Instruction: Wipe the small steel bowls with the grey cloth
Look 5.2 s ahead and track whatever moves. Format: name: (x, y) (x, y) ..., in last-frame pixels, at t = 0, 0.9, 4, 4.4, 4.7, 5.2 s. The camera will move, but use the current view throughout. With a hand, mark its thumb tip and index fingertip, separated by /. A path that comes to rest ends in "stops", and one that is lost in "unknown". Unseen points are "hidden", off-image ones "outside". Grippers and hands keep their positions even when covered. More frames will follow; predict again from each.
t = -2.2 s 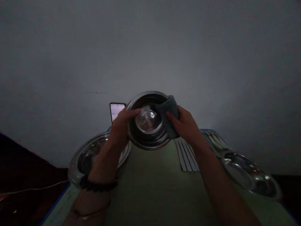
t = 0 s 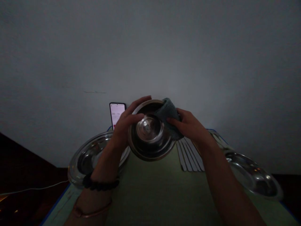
small steel bowl: (152, 130) (151, 127) (151, 116) (150, 119) (147, 115) (141, 108)
grey cloth: (170, 117) (166, 116) (166, 117) (157, 123) (137, 137) (149, 119)
left hand: (144, 114)/(150, 98) (131, 104)/(138, 110) (141, 102)/(148, 107) (148, 105)/(150, 101) unknown
right hand: (167, 117)/(166, 116) (164, 114)/(164, 120) (169, 101)/(150, 101) (156, 113)/(139, 107) (138, 131)/(122, 129) (146, 127)/(141, 117)

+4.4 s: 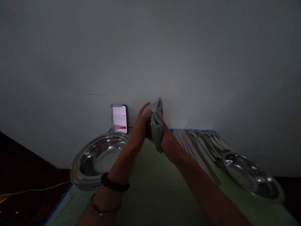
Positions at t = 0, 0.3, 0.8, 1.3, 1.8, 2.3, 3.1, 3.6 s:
small steel bowl: (151, 121) (148, 117) (142, 111) (153, 117) (149, 112) (143, 111) (164, 137) (161, 134)
grey cloth: (158, 125) (138, 139) (149, 121) (163, 121) (157, 123) (153, 118) (169, 101) (173, 102)
right hand: (156, 115)/(140, 109) (139, 133)/(124, 131) (147, 129)/(141, 118) (161, 114)/(145, 110) (148, 125)/(133, 114) (152, 128)/(149, 114) (159, 117)/(171, 91) (167, 113)/(175, 90)

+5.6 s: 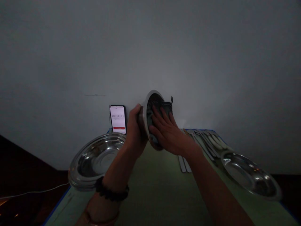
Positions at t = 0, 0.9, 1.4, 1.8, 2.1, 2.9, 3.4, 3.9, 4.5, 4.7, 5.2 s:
small steel bowl: (152, 119) (132, 112) (158, 124) (158, 129) (157, 104) (159, 114) (155, 138) (154, 132) (154, 119) (154, 137) (150, 119)
grey cloth: (159, 116) (143, 119) (167, 114) (177, 106) (176, 113) (174, 119) (168, 122) (170, 123) (172, 123) (170, 126) (170, 123)
left hand: (140, 104)/(148, 110) (115, 104)/(126, 103) (146, 106)/(155, 117) unknown
right hand: (149, 129)/(149, 112) (145, 130)/(138, 120) (161, 117)/(167, 104) (172, 108)/(174, 105) (171, 110)/(174, 107) (172, 109)/(172, 109) (164, 116)/(168, 115) (166, 114)/(167, 113) (169, 112)/(171, 111) (164, 116)/(168, 115) (168, 111)/(171, 109)

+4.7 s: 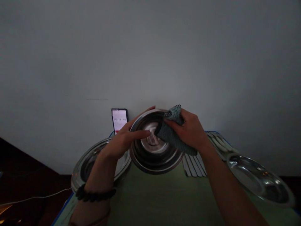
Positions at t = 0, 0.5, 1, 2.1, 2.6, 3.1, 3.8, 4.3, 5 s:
small steel bowl: (157, 141) (152, 122) (154, 114) (157, 138) (158, 123) (164, 115) (162, 119) (159, 151) (153, 117)
grey cloth: (173, 129) (172, 126) (171, 126) (173, 129) (174, 127) (180, 121) (179, 122) (171, 135) (173, 120)
left hand: (152, 133)/(154, 107) (150, 124)/(148, 113) (152, 123)/(139, 93) (155, 134)/(156, 104) (156, 127)/(145, 98) (159, 125)/(143, 93) (152, 120)/(145, 97) (157, 134)/(162, 114) (141, 110)/(149, 105)
right hand: (166, 119)/(171, 118) (171, 114)/(173, 112) (174, 111)/(178, 110) (171, 116)/(172, 114) (173, 114)/(176, 113) (182, 108)/(186, 107) (179, 109)/(183, 109) (164, 124)/(167, 122) (176, 106)/(176, 107)

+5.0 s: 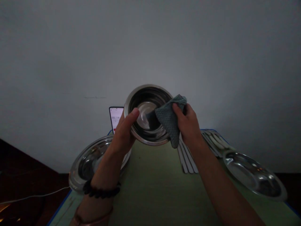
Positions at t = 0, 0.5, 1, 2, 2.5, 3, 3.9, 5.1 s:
small steel bowl: (150, 115) (143, 112) (154, 111) (160, 120) (161, 120) (162, 120) (141, 113) hidden
grey cloth: (170, 118) hidden hidden (148, 117) (141, 124) (152, 118) (150, 127) (161, 111)
left hand: (137, 107)/(146, 103) (135, 106)/(134, 95) (141, 106)/(148, 99) (138, 107)/(151, 110) unknown

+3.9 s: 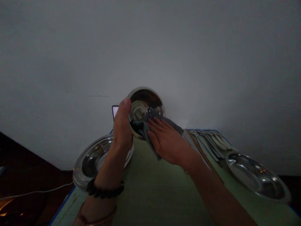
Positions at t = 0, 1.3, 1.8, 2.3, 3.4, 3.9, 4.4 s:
small steel bowl: (145, 112) hidden (150, 110) (141, 110) (163, 126) (162, 119) (165, 129)
grey cloth: (154, 127) (165, 111) (150, 130) (154, 121) (173, 108) (179, 108) (179, 115)
right hand: (148, 133)/(145, 123) (153, 126)/(153, 111) (146, 132)/(133, 123) (144, 132)/(139, 120) (170, 115)/(177, 93) (172, 111)/(177, 101) (176, 115)/(176, 113)

